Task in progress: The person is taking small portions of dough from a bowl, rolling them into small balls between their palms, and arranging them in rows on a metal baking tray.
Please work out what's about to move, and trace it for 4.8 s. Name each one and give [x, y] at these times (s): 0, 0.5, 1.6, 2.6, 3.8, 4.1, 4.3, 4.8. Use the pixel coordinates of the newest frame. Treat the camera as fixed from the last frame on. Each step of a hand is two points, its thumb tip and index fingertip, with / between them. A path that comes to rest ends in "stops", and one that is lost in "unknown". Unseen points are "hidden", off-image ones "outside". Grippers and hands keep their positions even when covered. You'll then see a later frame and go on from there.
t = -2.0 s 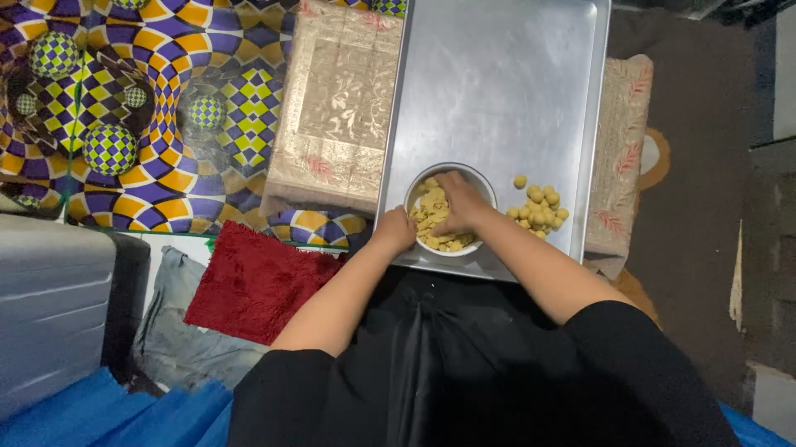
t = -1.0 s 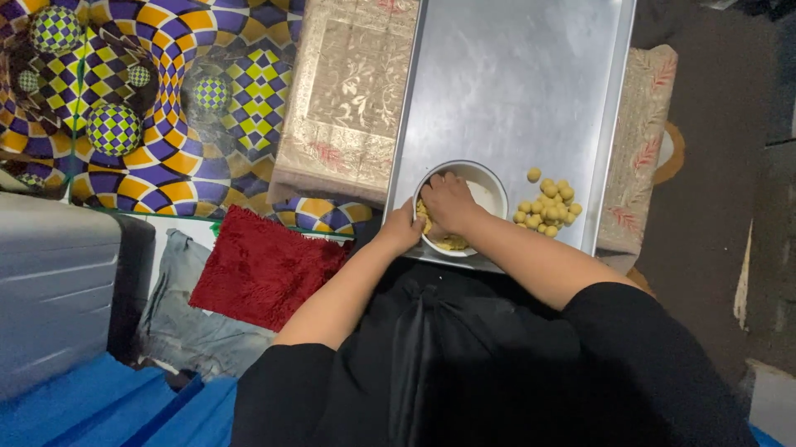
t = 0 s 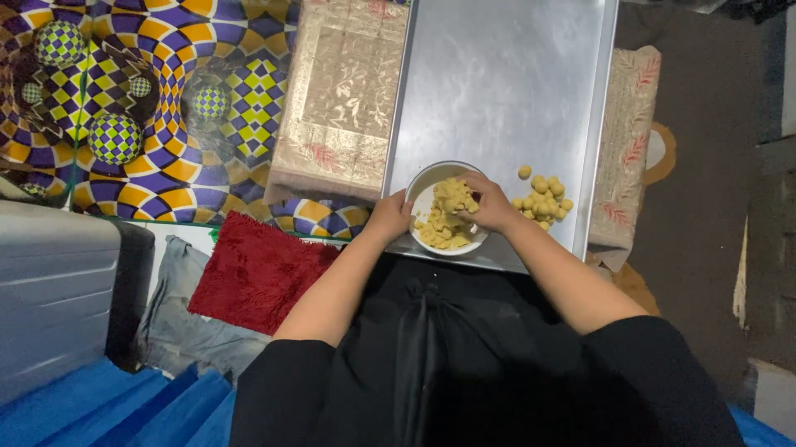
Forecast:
right hand: [451, 216]/[452, 183] [468, 215]/[462, 188] [463, 214]/[464, 200] [464, 218]/[442, 199] [448, 209]/[459, 193] [453, 201]/[450, 187] [459, 210]/[458, 189] [445, 220]/[447, 188]

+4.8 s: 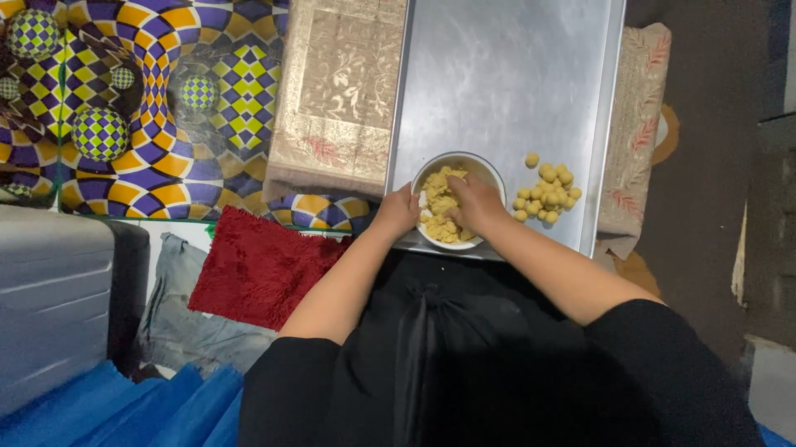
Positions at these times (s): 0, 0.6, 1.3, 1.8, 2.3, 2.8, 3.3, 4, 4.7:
right hand: [447, 213]/[448, 181] [439, 232]/[480, 199] [462, 220]/[478, 204] [472, 226]/[479, 215] [482, 216]/[487, 200] [452, 196]/[451, 193] [468, 205]/[468, 193] [449, 207]/[454, 198] [450, 215]/[443, 197]

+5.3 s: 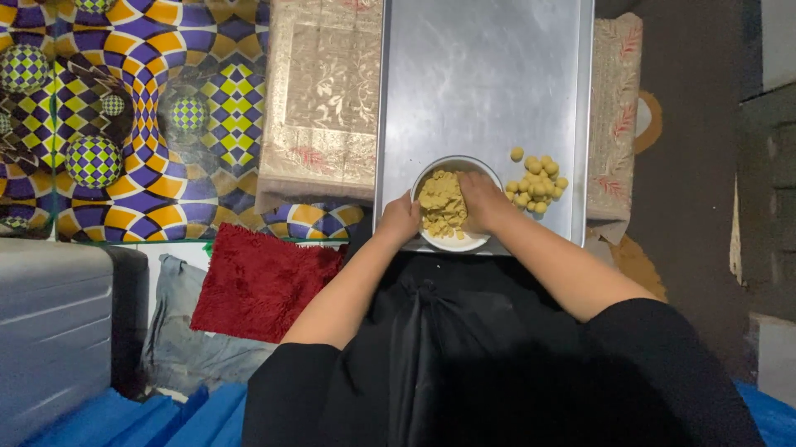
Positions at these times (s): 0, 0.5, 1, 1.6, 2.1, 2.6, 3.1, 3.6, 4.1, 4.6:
right hand: [464, 231]/[459, 175] [469, 239]/[475, 196] [468, 216]/[472, 205] [485, 215]/[489, 197] [457, 205]/[453, 190] [446, 193]/[442, 191] [462, 210]/[464, 196] [472, 212]/[470, 207] [446, 204]/[446, 189] [431, 225]/[424, 214]

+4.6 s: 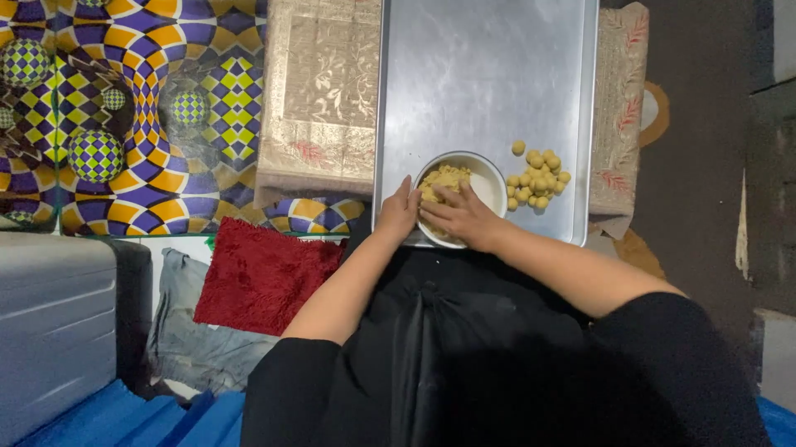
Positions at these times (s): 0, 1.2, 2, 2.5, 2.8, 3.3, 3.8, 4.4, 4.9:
left hand: [416, 191]/[407, 180] [413, 192]/[410, 182] [416, 196]/[410, 186] [437, 206]/[425, 192] [435, 205]/[425, 193] [438, 206]/[430, 192] [441, 208]/[429, 194] [437, 208]/[425, 193] [431, 207]/[417, 194]
right hand: [430, 220]/[422, 209] [474, 201]/[464, 178] [467, 219]/[481, 206] [448, 210]/[473, 195] [469, 206]/[475, 195] [446, 222]/[479, 206] [481, 218]/[484, 207] [464, 201]/[477, 165] [459, 197]/[457, 181]

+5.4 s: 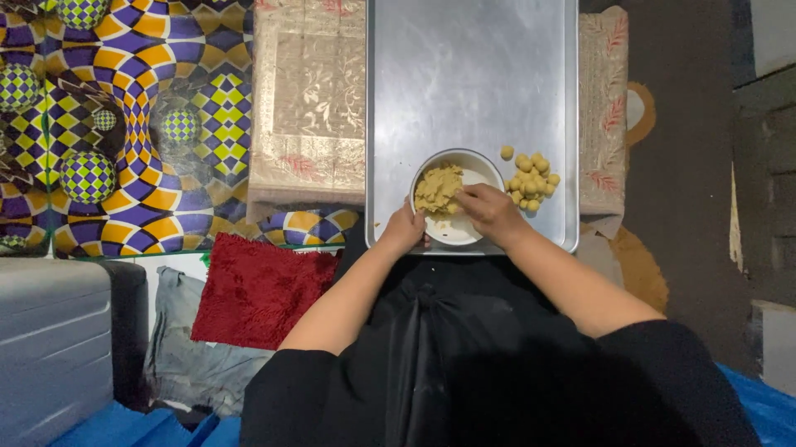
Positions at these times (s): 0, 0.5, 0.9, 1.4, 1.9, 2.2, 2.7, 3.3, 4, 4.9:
crumbly yellow dough mass: [439, 189] [440, 188] [438, 190] [441, 210] [441, 212] [437, 218] [447, 202] [440, 205] stops
right hand: [459, 202]/[455, 194] [467, 204]/[457, 196] [427, 187]/[447, 169] [439, 224]/[436, 196] [446, 245]/[425, 186] [441, 237]/[425, 205] [464, 225]/[444, 199] [448, 226]/[436, 212] [436, 238]/[423, 193] [433, 229]/[434, 202]

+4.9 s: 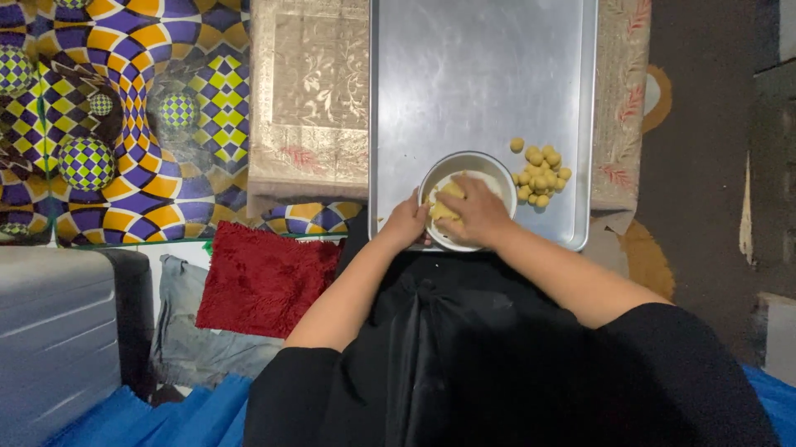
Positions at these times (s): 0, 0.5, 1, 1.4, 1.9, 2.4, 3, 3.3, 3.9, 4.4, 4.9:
crumbly yellow dough mass: [448, 204] [441, 198] [441, 198] [443, 203] [455, 213] [449, 207] [466, 214] [462, 209] [446, 199] [457, 197] [443, 209]
left hand: [433, 209]/[424, 194] [433, 206]/[425, 190] [424, 196]/[422, 187] [431, 199]/[426, 189] [427, 198]/[422, 188] [428, 200]/[424, 187] [424, 196]/[421, 186] [427, 199]/[422, 188] [430, 201]/[424, 189] [429, 197]/[425, 187] [427, 193]/[423, 183]
right hand: [437, 224]/[438, 197] [435, 219]/[432, 180] [436, 210]/[437, 199] [448, 220]/[436, 200] [478, 241]/[427, 194] [463, 231]/[431, 197] [459, 230]/[461, 198] [460, 204]/[478, 178] [442, 202]/[450, 190] [451, 221]/[474, 164] [452, 231]/[436, 203]

